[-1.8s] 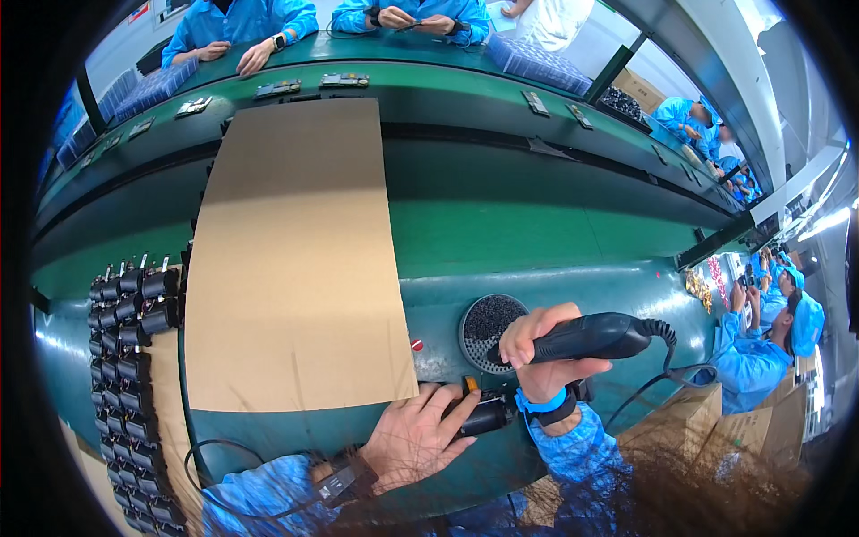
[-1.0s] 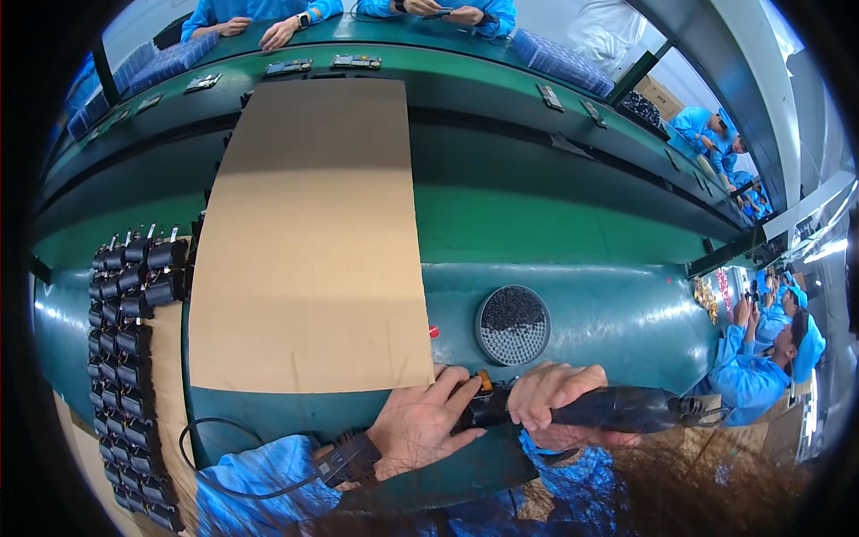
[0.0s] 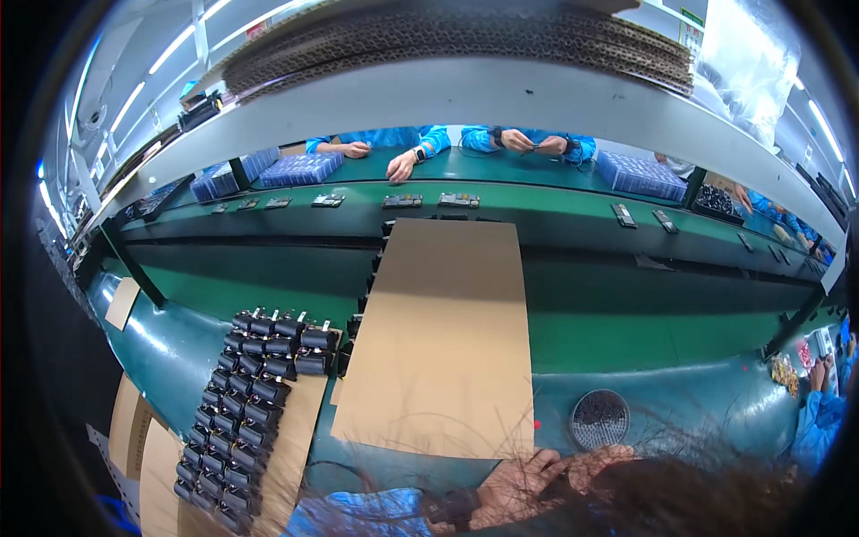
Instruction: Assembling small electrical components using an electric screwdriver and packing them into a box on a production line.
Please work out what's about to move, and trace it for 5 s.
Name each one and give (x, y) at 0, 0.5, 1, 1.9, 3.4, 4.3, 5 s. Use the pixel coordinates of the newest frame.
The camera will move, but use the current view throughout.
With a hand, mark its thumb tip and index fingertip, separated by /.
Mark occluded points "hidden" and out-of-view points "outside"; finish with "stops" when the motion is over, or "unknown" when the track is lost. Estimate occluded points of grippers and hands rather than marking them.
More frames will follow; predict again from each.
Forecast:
black electric screwdriver: (673, 421) (679, 402) (664, 408) (688, 440) (712, 426) (719, 427) (713, 424)
black cylindrical component with ribbon cable: (564, 481) (573, 474) (571, 477) (572, 474) (307, 382) hidden hidden
left hand: (561, 498)/(566, 459) (556, 499)/(564, 457) (555, 502)/(563, 461) (560, 498)/(567, 456) (318, 399)/(317, 376) (339, 363)/(344, 330) (320, 364)/(326, 336)
right hand: (645, 506)/(591, 469) (705, 422)/(652, 395) (689, 430)/(636, 400) (726, 460)/(668, 432) (749, 433)/(710, 413) stops

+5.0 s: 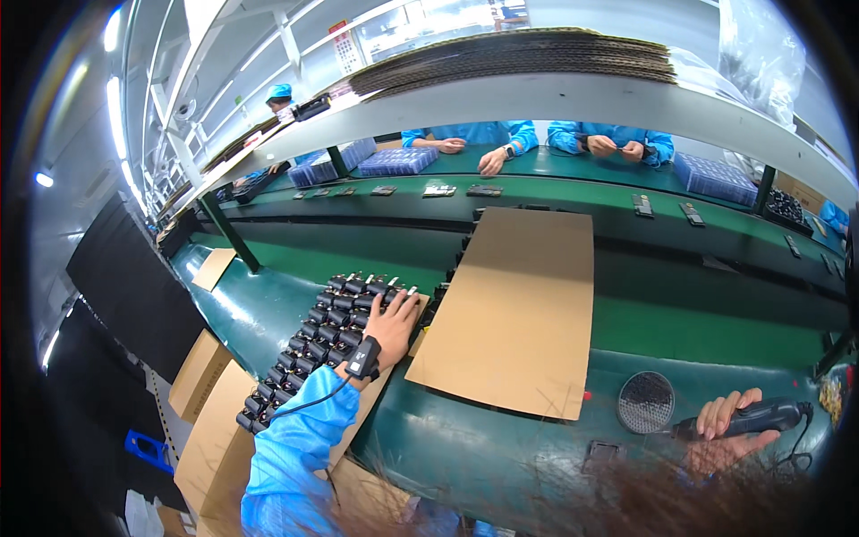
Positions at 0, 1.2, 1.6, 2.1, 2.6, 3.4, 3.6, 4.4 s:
black electric screwdriver: (745, 420) (745, 418) (747, 418) (747, 421) (748, 422) (749, 422) (749, 419) (708, 444)
black cylindrical component with ribbon cable: hidden hidden (427, 320) (418, 310) (539, 471) (554, 474) (600, 462) (607, 461)
left hand: (406, 327)/(416, 305) (428, 356)/(423, 329) (424, 337)/(431, 321) (419, 336)/(416, 321) (529, 500)/(529, 470) (533, 497)/(563, 458) (580, 487)/(605, 446) (587, 480)/(610, 444)
right hand: (776, 432)/(744, 404) (771, 438)/(736, 403) (778, 431)/(745, 403) (779, 434)/(746, 406) (782, 445)/(746, 406) (781, 451)/(742, 408) (780, 446)/(743, 405) (730, 485)/(681, 435)

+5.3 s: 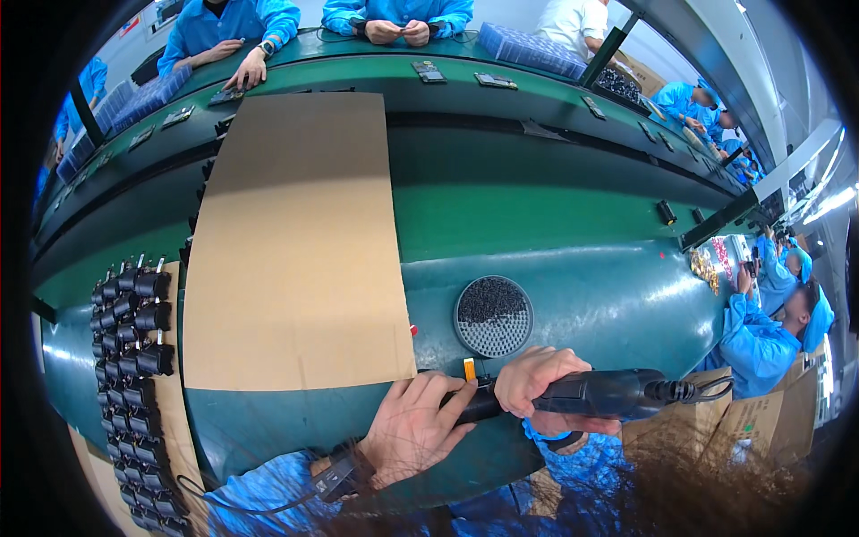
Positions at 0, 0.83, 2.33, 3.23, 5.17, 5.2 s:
black electric screwdriver: (588, 393) (592, 312) (587, 313) (577, 390) (608, 325) (608, 324)
black cylindrical component with ribbon cable: (474, 401) (479, 401) (477, 401) (471, 403) (169, 422) (167, 417)
left hand: (468, 429)/(471, 387) (467, 431)/(475, 388) (468, 428)/(467, 382) (468, 429)/(461, 378) (185, 431)/(156, 410) (184, 425)/(155, 405)
right hand: (625, 435)/(533, 395) (642, 344)/(562, 301) (644, 351)/(561, 301) (630, 430)/(529, 388) (639, 335)/(588, 305) (639, 335)/(587, 306)

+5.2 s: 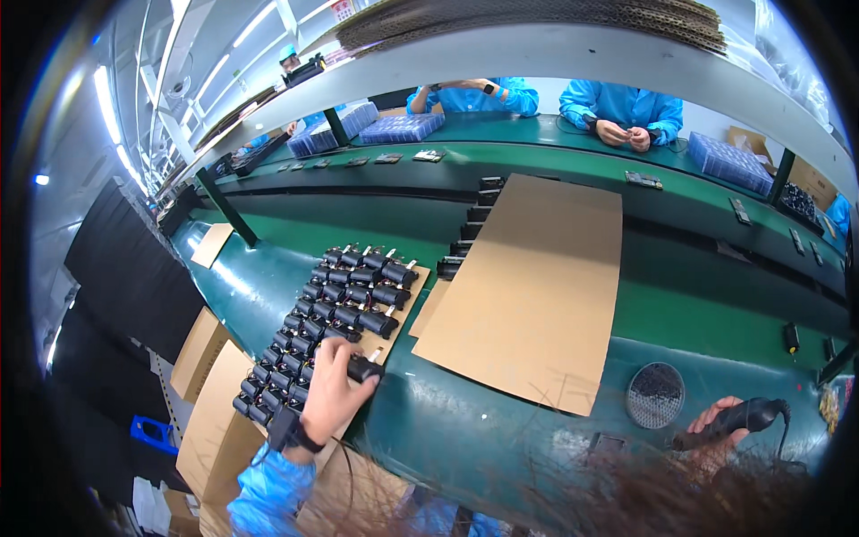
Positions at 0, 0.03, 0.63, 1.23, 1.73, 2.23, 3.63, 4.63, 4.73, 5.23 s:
black electric screwdriver: (729, 423) (729, 421) (732, 423) (726, 424) (725, 420) (725, 419) (728, 422) (709, 386) (706, 389) (722, 450)
black cylindrical component with ribbon cable: (360, 367) (359, 363) (369, 350) (373, 338) hidden hidden (376, 334) stops
black cylindrical component with ribbon cable: hidden hidden hidden hidden hidden (428, 278) (619, 454) stops
left hand: (372, 379)/(359, 352) (372, 375)/(360, 349) (381, 366)/(371, 344) (381, 355)/(380, 330) (431, 284)/(437, 259) (426, 289)/(424, 275) (604, 476)/(628, 443) stops
right hand: (747, 434)/(721, 405) (747, 434)/(720, 405) (747, 435)/(719, 408) (746, 434)/(717, 405) (737, 429)/(708, 402) (734, 432)/(703, 401) (742, 440)/(710, 410) (727, 418)/(680, 378) (722, 422)/(675, 380) (746, 493)/(700, 438)

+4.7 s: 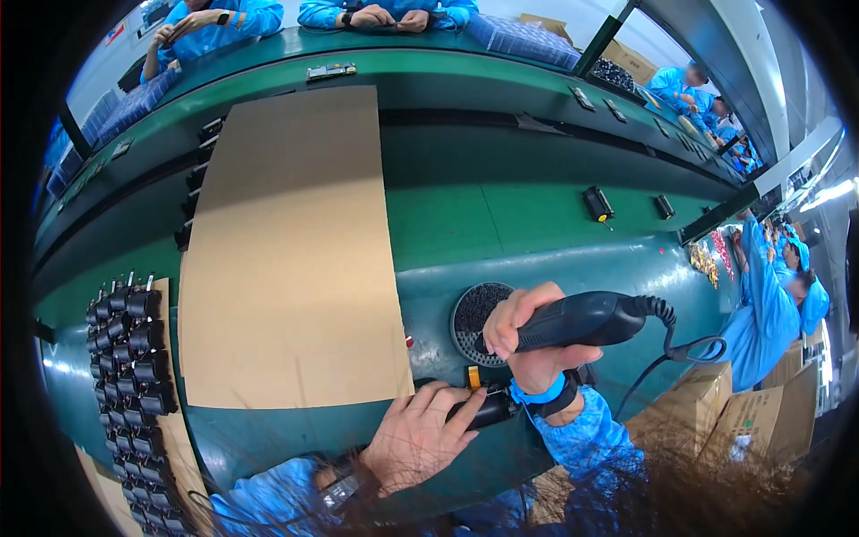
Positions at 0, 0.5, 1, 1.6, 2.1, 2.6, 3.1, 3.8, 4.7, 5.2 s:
black electric screwdriver: (570, 321) (628, 397) (612, 399) (603, 412) (614, 363) (574, 321) (627, 373) (587, 418) (614, 385) (641, 354)
black cylindrical component with ribbon cable: (485, 405) (483, 406) (483, 406) (483, 406) (482, 406) (481, 407) (481, 407) (473, 409) (480, 408) (305, 469)
left hand: (471, 438)/(480, 395) (473, 436)/(479, 393) (473, 437)/(480, 393) (473, 436)/(478, 392) (471, 435)/(477, 392) (470, 435)/(476, 392) (472, 432)/(470, 384) (471, 432)/(467, 387) (470, 430)/(468, 381) (341, 494)/(327, 461)
right hand: (613, 361)/(518, 315) (680, 433)/(591, 395) (657, 442)/(572, 393) (627, 454)/(547, 404) (660, 408)/(573, 346) (619, 358)/(535, 307) (687, 404)/(606, 363) (626, 458)/(537, 412) (657, 417)/(574, 385) (692, 363)/(644, 340)

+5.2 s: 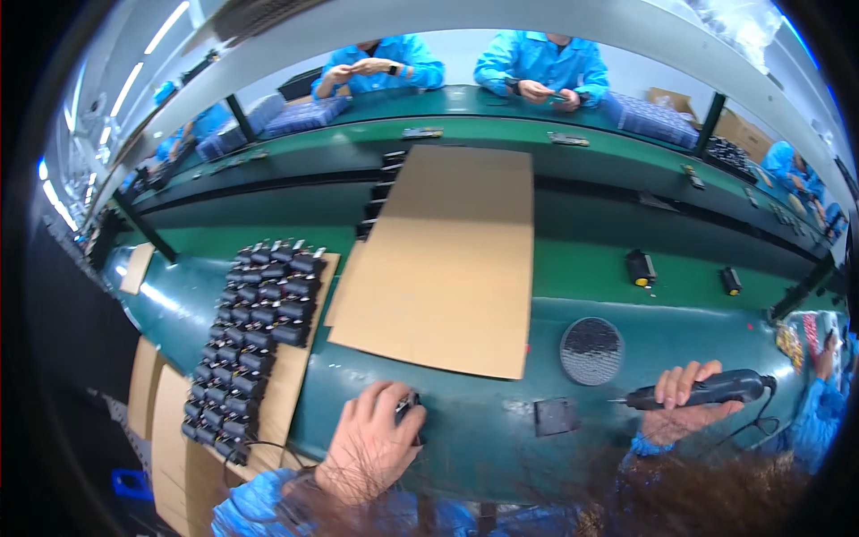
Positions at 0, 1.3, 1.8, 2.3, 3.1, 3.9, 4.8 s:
black electric screwdriver: (701, 391) (708, 404) (681, 385) (689, 375) (706, 369) (668, 341) (688, 392)
black cylindrical component with ribbon cable: (407, 413) (288, 355) stops
black cylindrical component with ribbon cable: (640, 267) (640, 267) (640, 267) (606, 277) (576, 408) stops
left hand: (422, 449)/(428, 413) (301, 371)/(286, 351) (538, 336)/(562, 300) (577, 287)/(600, 263) (543, 441)/(564, 397) (552, 439)/(572, 400) (552, 436)/(572, 398)
right hand: (743, 407)/(704, 378) (746, 419)/(709, 395) (688, 405)/(654, 374) (700, 394)/(659, 368) (733, 392)/(678, 356) (696, 369)/(643, 331) (722, 426)/(662, 379)

